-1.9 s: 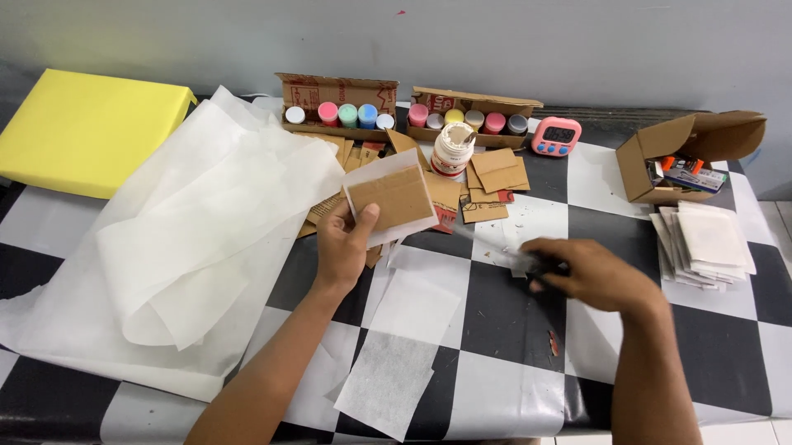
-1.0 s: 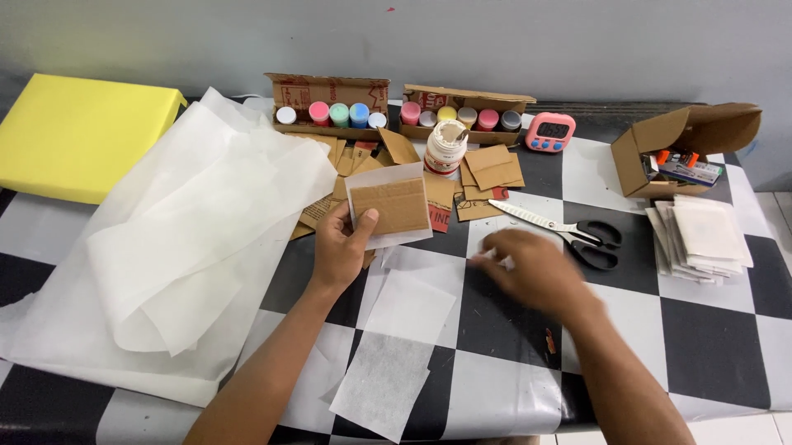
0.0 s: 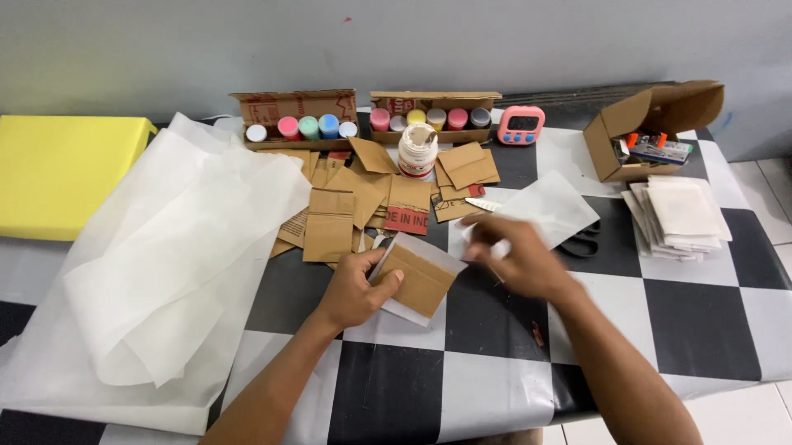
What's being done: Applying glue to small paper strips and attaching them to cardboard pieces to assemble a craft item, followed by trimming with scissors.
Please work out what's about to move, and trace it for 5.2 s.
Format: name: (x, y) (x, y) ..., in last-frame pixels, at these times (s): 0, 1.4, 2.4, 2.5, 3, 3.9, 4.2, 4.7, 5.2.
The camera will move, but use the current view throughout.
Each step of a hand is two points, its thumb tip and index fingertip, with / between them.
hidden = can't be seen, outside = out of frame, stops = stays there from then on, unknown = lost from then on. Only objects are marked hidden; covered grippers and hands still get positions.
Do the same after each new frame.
cardboard rectangle with white paper backing: (416, 279) (434, 278) stops
left hand: (403, 274)/(394, 286) (402, 276)/(401, 257) (396, 271)/(396, 258) (396, 271)/(396, 257) (401, 276)/(395, 257) (401, 277)/(397, 257) (402, 274)/(404, 260) (415, 297)/(418, 279) (416, 298)/(418, 280)
right hand: (464, 250)/(461, 228) (438, 288)/(434, 264) (437, 287)/(434, 260) (438, 286)/(433, 261) (441, 286)/(436, 249) (442, 286)/(436, 249) (440, 286)/(435, 248) (454, 287)/(440, 247) (458, 278)/(443, 247)

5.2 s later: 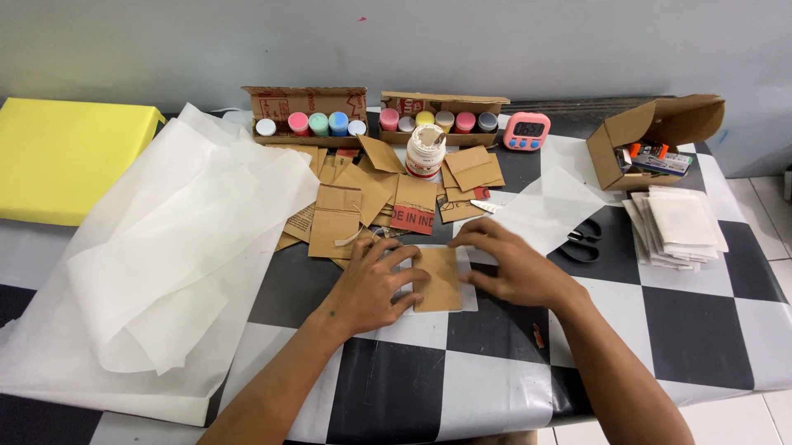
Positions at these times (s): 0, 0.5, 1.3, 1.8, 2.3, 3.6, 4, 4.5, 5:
white glue jar with red label: (426, 152) (426, 152) (426, 152) (426, 152) (428, 150) (404, 153) (400, 153) (393, 156) (385, 156)
glue-coated applicator stick: (439, 138) (437, 140) (439, 130) (444, 127) (448, 125) (432, 150) (416, 173) (412, 178) (400, 176)
left hand: (421, 296)/(423, 278) (420, 291)/(424, 279) (420, 289)/(423, 274) (400, 202)/(387, 174) (441, 172)/(411, 137) (411, 168)/(396, 140) (415, 163)/(389, 146) (415, 162)/(378, 154) (415, 162)/(364, 153)
right hand: (464, 277)/(451, 246) (441, 147)/(445, 134) (457, 114)/(456, 110) (470, 109)/(470, 109) (464, 113)/(466, 113) (448, 153)/(450, 153) (433, 178)/(435, 181) (427, 185)/(432, 192) (426, 176)/(425, 190)

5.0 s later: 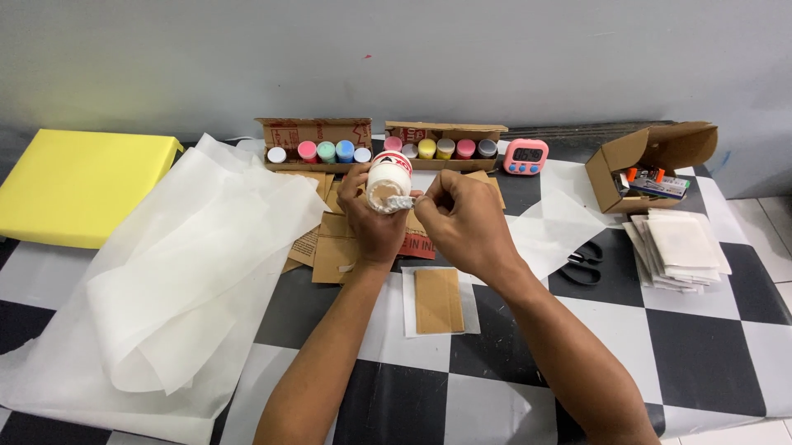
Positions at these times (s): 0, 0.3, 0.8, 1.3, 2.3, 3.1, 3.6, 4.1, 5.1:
white glue jar with red label: (389, 182) (383, 181) (381, 181) (385, 183) (430, 178) stops
glue-coated applicator stick: (402, 201) (397, 196) (406, 184) (436, 163) (488, 142) (527, 160) (487, 199) (474, 270) (473, 278)
left hand: (418, 186)/(369, 179) (417, 183)/(360, 175) (412, 182)/(357, 174) (418, 188)/(363, 171) (444, 199)/(415, 167) (411, 229)/(418, 223) (425, 317)/(431, 305) (423, 310)/(426, 306) (422, 312)/(424, 307)
right hand: (427, 201)/(427, 214) (423, 191)/(423, 206) (438, 179)/(435, 191) (483, 157)/(479, 164) (543, 141)/(534, 135) (572, 135)/(570, 135) (522, 168)/(517, 163) (488, 235)/(479, 231) (495, 253)/(481, 247)

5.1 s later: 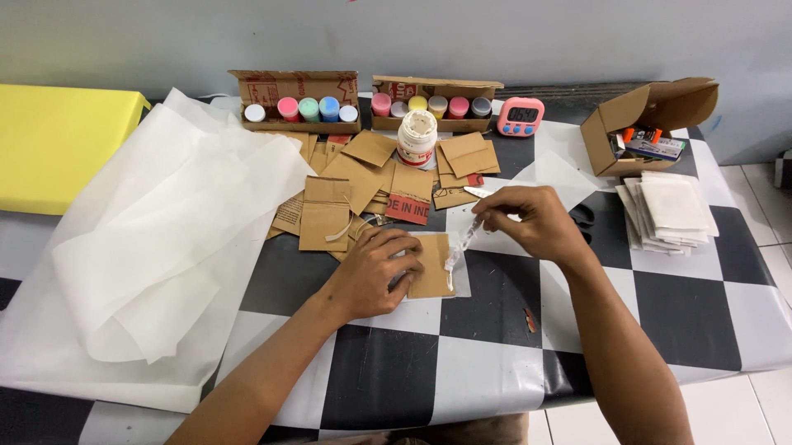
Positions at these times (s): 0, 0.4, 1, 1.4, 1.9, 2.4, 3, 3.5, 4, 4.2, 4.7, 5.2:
glue-coated applicator stick: (464, 242) (461, 257) (464, 240) (463, 236) (465, 227) (467, 237) (463, 259) (466, 255) (466, 237) (468, 215) (468, 223) (467, 226)
right hand: (488, 216)/(473, 210) (483, 223)/(469, 222) (493, 213)/(479, 210) (493, 213)/(478, 208) (498, 205)/(483, 200) (497, 210)/(482, 207) (485, 228)/(470, 228) (494, 224)/(477, 223) (495, 212)/(481, 206) (504, 193)/(493, 187) (499, 197)/(490, 190) (492, 203)/(484, 198)

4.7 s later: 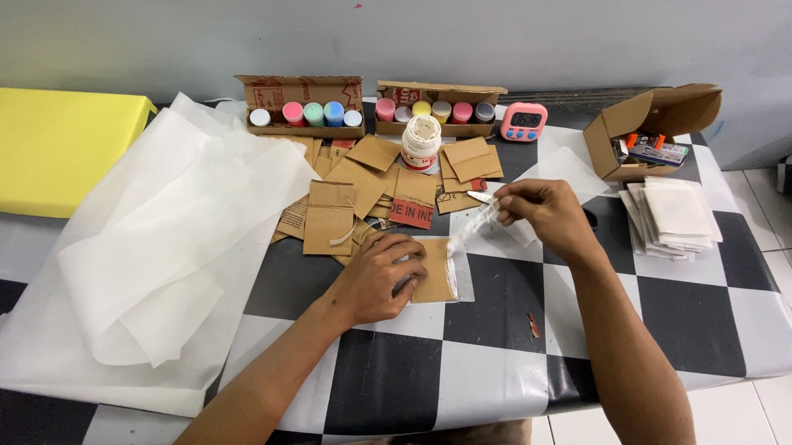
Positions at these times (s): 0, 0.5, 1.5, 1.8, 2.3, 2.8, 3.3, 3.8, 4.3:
glue-coated applicator stick: (471, 227) (470, 230) (474, 222) (472, 217) (473, 227) (470, 243) (474, 216) (474, 218) (469, 255)
right hand: (503, 201)/(494, 194) (496, 207)/(488, 202) (505, 198)/(495, 193) (505, 194)/(496, 188) (507, 201)/(496, 197) (494, 216)/(482, 214) (509, 193)/(499, 189) (509, 194)/(499, 189) (492, 224)/(481, 222)

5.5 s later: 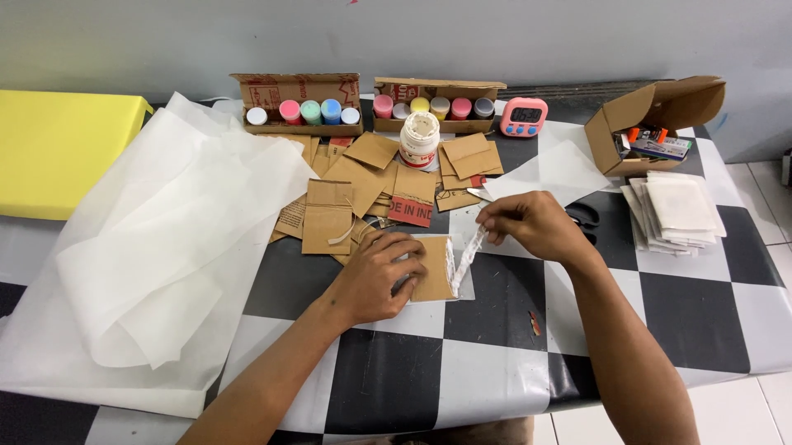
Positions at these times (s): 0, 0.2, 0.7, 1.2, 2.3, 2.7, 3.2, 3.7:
glue-coated applicator stick: (468, 257) (471, 224) (470, 234) (474, 208) (430, 124) stops
right hand: (489, 224)/(478, 223) (500, 200)/(489, 197) (500, 204)/(487, 201) (512, 186)/(502, 184) (458, 181)/(462, 192) (468, 260)/(473, 267) (448, 256)/(451, 262) (453, 280)/(450, 265)

